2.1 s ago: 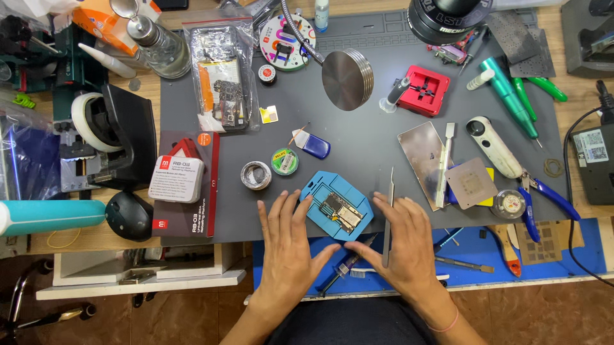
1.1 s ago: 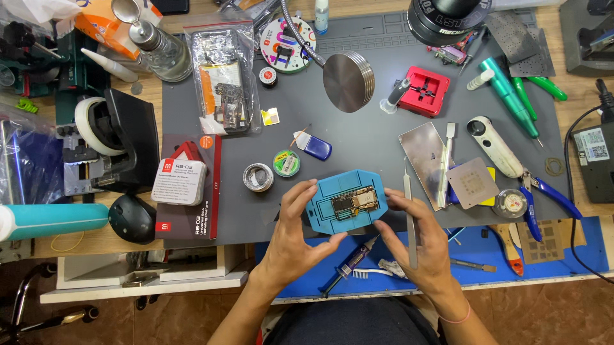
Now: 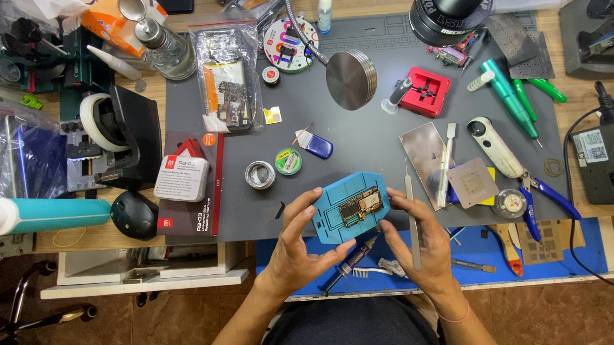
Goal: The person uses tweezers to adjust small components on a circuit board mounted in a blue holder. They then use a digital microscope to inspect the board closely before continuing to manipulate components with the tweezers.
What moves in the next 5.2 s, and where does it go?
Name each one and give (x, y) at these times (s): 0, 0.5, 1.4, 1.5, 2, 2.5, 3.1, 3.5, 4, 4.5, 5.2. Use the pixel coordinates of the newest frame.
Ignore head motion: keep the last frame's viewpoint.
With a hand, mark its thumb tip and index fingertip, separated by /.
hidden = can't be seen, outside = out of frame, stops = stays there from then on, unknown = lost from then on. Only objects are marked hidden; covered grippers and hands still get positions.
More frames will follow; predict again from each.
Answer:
metal tweezers: (413, 218) (413, 217) (419, 221) (419, 221) (415, 217) (402, 203) (398, 240) (423, 214) (405, 185) (403, 182) (402, 181)
left hand: (350, 245)/(314, 213) (348, 235)/(312, 200) (350, 240)/(312, 215) (352, 239)/(314, 217) (344, 234)/(317, 180) (337, 233)/(326, 173) (316, 209)/(315, 184) (312, 209)/(319, 190) (309, 201)/(320, 185) stops
right hand: (383, 224)/(396, 199) (385, 224)/(396, 197) (393, 224)/(404, 205) (392, 224)/(402, 203) (392, 220)/(394, 197) (386, 201)/(385, 185) (378, 238)/(379, 226) (398, 209)/(398, 191) (393, 187)/(397, 179) (383, 187)/(392, 178) (379, 186)/(389, 177)

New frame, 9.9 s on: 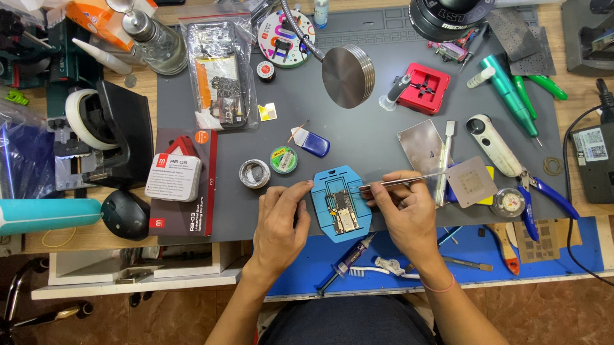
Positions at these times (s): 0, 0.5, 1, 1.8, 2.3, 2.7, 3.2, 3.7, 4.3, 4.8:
metal tweezers: (398, 182) (401, 184) (425, 202) (437, 227) (438, 230) (442, 236) (419, 213) (413, 203) (404, 190) (403, 189)
left hand: (299, 202)/(313, 183) (298, 202)/(312, 183) (314, 210)/(307, 189) (319, 213)/(316, 188) (318, 221)/(312, 192) (318, 218)/(313, 190) (318, 214)/(315, 185) (310, 207)/(310, 184) (300, 200)/(310, 182) (299, 201)/(309, 183)
right hand: (373, 187)/(383, 178) (374, 188)/(385, 181) (412, 196)/(404, 202) (435, 225)/(422, 226) (436, 229)/(422, 227) (439, 234)/(425, 231) (412, 209)/(402, 212) (396, 202)/(395, 198) (385, 190)/(385, 188) (383, 189)/(383, 187)

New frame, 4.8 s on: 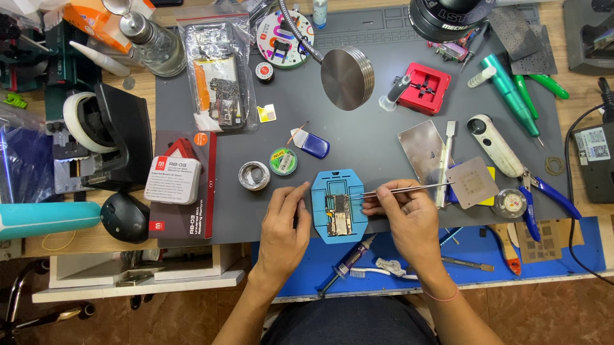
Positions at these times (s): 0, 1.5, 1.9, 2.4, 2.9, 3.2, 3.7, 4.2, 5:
metal tweezers: (403, 190) (402, 190) (402, 190) (402, 189) (397, 228) (395, 227) (410, 232) stops
left hand: (298, 203)/(308, 184) (298, 203)/(308, 184) (297, 203)/(307, 184) (296, 202)/(308, 184) (336, 246)/(312, 180) (334, 251)/(313, 178) (334, 249)/(310, 191) (333, 247)/(306, 189) (334, 252)/(296, 188)
right hand: (382, 190)/(383, 187) (382, 188)/(383, 187) (381, 189)/(382, 188) (383, 190)/(383, 187) (391, 209)/(377, 198) (387, 213)/(378, 200) (399, 227)/(388, 214) stops

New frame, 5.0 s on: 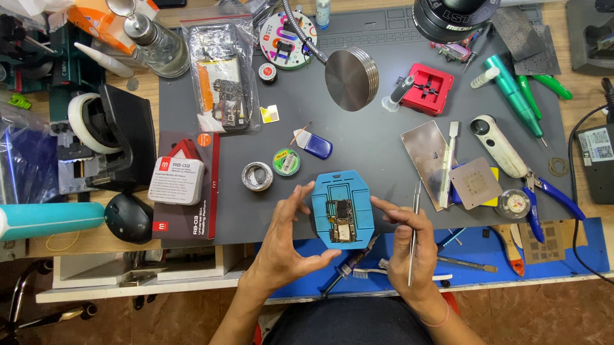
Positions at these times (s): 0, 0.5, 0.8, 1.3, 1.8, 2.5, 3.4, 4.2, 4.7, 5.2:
metal tweezers: (414, 234) (404, 221) (430, 218) (412, 195) (408, 192) (402, 194) (410, 198) (406, 195) stops
left hand: (337, 253)/(299, 188) (337, 251)/(308, 183) (338, 252)/(311, 183) (339, 252)/(310, 182) (339, 252)/(310, 182) (338, 252)/(310, 182) (338, 250)/(305, 189) stops
right hand: (403, 229)/(392, 217) (391, 213)/(383, 197) (424, 212)/(416, 176) (392, 193)/(388, 183) (389, 190)/(387, 188) (383, 192)/(383, 193) (391, 197)/(390, 198) (386, 193)/(386, 194) stops

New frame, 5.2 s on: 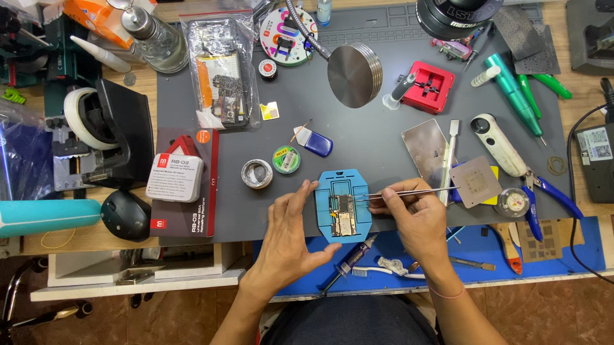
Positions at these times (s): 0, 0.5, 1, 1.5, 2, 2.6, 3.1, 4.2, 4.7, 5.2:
metal tweezers: (407, 193) (407, 193) (410, 193) (414, 210) (425, 223) (432, 229) (410, 195) (407, 191) stops
left hand: (338, 248)/(306, 182) (338, 248)/(307, 183) (338, 247)/(306, 181) (339, 249)/(316, 184) (344, 247)/(309, 202) (347, 249)/(308, 198) (342, 243)/(313, 181) stops
right hand: (386, 191)/(386, 193) (386, 191)/(386, 193) (391, 190)/(390, 190) (408, 211)/(396, 195) (427, 233)/(418, 213) (432, 236)/(421, 219) (401, 195)/(387, 184) (385, 192)/(386, 189) stops

